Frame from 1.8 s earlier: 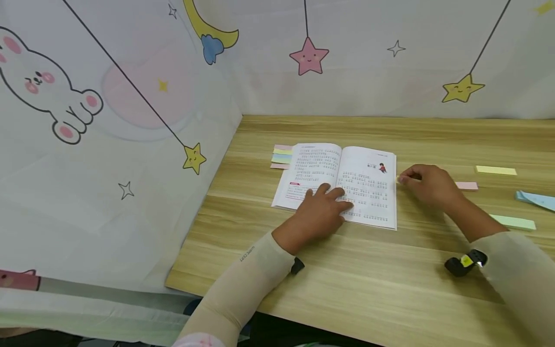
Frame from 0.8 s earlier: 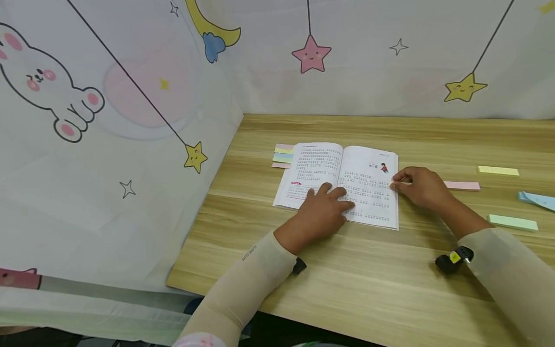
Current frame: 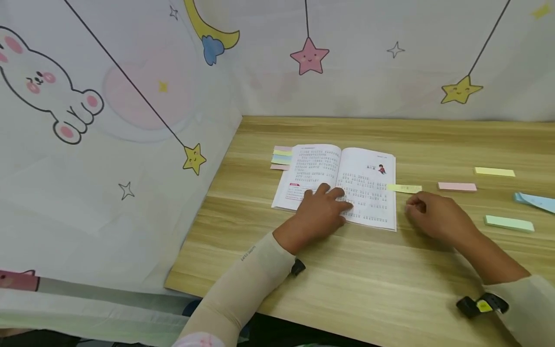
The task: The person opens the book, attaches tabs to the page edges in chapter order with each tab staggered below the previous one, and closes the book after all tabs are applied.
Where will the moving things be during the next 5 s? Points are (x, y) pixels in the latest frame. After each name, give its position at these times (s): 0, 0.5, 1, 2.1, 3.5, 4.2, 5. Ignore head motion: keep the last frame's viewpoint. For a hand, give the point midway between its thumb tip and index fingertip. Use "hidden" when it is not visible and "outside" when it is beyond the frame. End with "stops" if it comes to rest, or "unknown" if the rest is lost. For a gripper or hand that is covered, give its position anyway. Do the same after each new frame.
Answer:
yellow sticky tab: (404, 188) (404, 188) (291, 144) (279, 172) stops
left hand: (341, 212) (341, 206) (315, 171) (322, 165) (344, 204) (347, 182) (343, 190)
right hand: (397, 206) (388, 215) (385, 207) (376, 212) (375, 210) stops

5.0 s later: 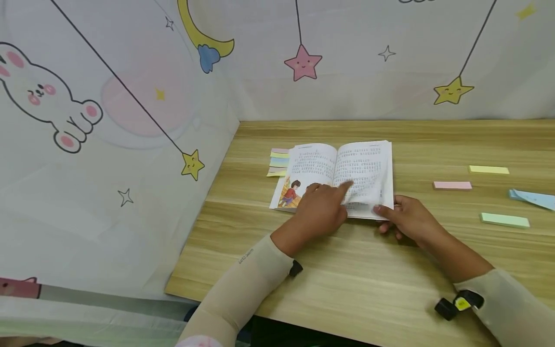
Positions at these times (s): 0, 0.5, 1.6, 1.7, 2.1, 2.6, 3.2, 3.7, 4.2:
blue sticky tab: (532, 198) (532, 198) (532, 198) (532, 198) (532, 198) (532, 198) (532, 198) (532, 198) (511, 193)
left hand: (339, 191) (341, 208) (348, 213) (347, 215) (333, 176) (347, 212) (319, 171) (341, 211) (341, 215)
right hand: (369, 209) (371, 210) (370, 209) (369, 210) (368, 208) (367, 209) (369, 208) (379, 212) (504, 185)

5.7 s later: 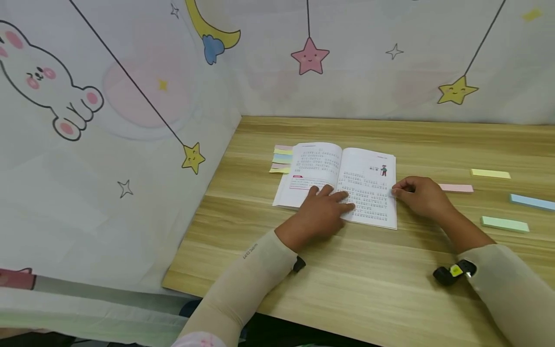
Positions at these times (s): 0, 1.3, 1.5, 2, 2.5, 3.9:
illustrated paperback book: (338, 185) (338, 185) (338, 185) (338, 183) (339, 182) (364, 183)
blue sticky tab: (396, 192) hidden hidden (411, 196) stops
left hand: (343, 214) (344, 215) (344, 214) (323, 201) unknown
right hand: (386, 190) (383, 198) (378, 203) (372, 214) (371, 215) (376, 213)

